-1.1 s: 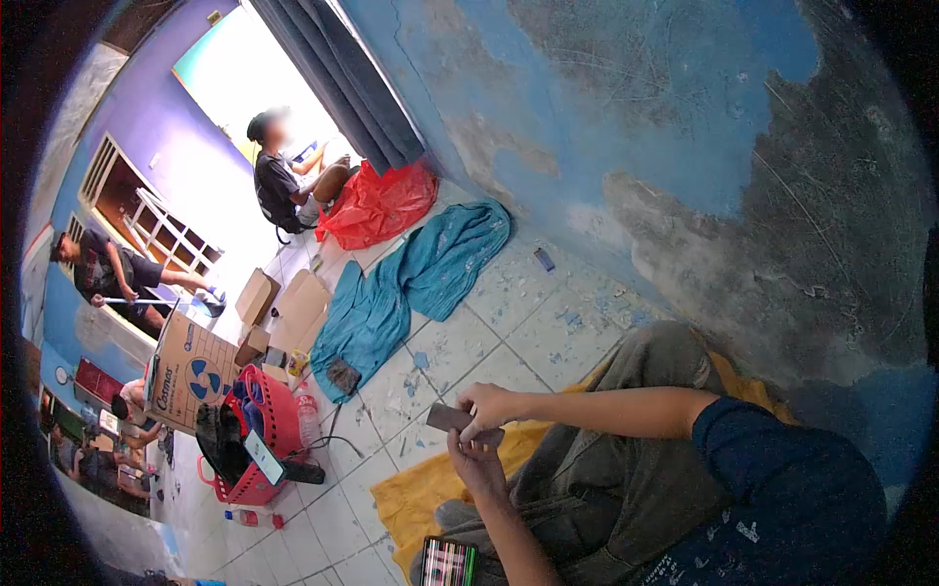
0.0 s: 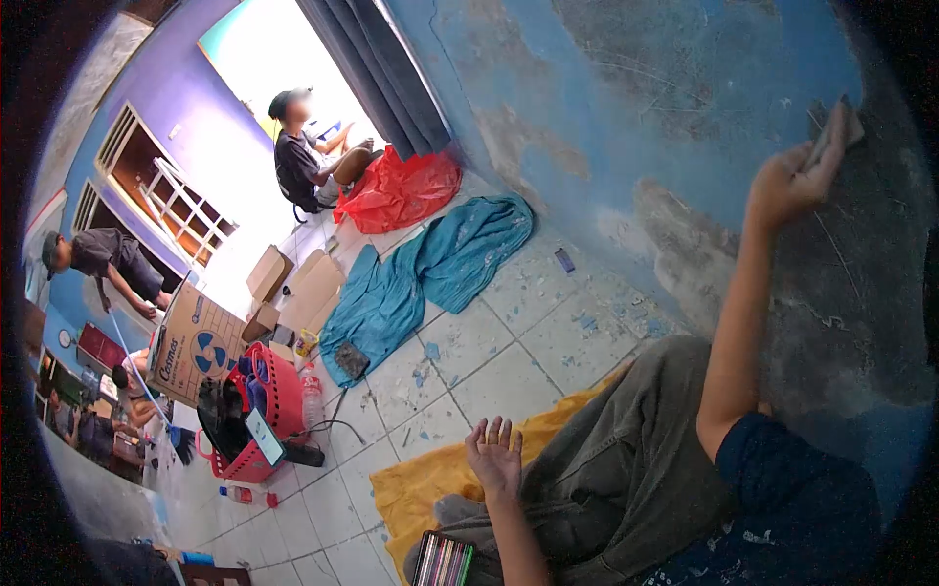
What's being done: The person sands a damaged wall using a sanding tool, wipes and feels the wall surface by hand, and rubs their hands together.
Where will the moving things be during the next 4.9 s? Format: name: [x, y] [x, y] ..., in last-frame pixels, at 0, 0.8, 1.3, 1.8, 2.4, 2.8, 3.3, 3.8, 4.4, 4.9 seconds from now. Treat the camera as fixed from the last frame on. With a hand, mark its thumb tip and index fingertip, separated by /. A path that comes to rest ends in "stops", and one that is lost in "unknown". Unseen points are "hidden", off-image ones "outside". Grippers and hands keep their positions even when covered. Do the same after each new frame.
gray-brown sanding pad: [836, 136] [681, 156] [643, 185] [641, 184] [645, 169] [640, 201] [657, 147] [650, 153] [654, 200] [703, 189]
left hand: [475, 429]/[484, 420] [488, 429]/[494, 420] [494, 429]/[499, 419] [498, 428]/[500, 419] [501, 427]/[503, 420] [502, 427]/[503, 420] [505, 427]/[503, 418] [507, 431]/[507, 419] stops
right hand: [803, 143]/[829, 107] [670, 175]/[689, 138] [662, 177]/[654, 174] [662, 171]/[664, 176] [675, 175]/[662, 172] [665, 189]/[653, 184] [677, 175]/[661, 160] [668, 185]/[658, 168] [668, 207]/[664, 205] [729, 221]/[712, 210]

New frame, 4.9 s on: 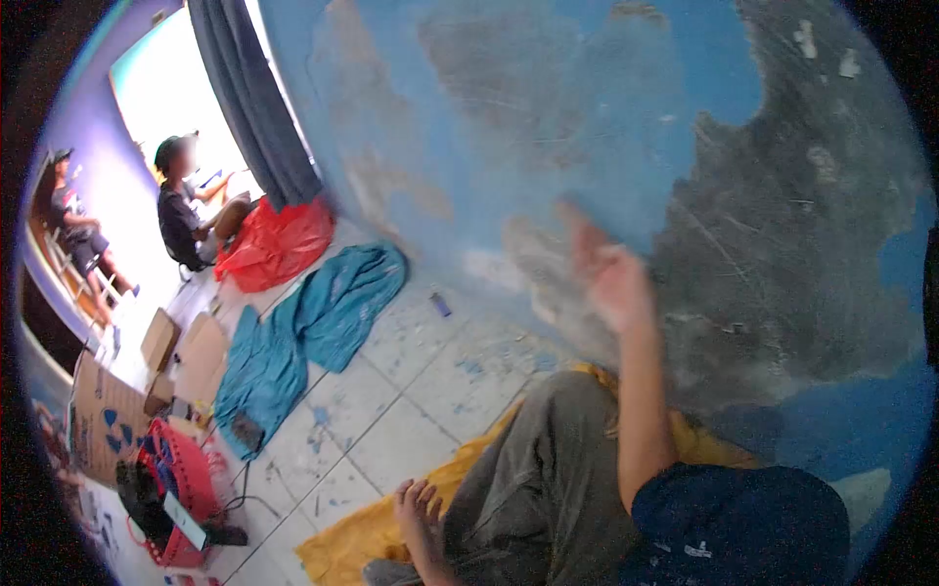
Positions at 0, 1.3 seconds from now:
gray-brown sanding pad: [574, 221] [560, 243]

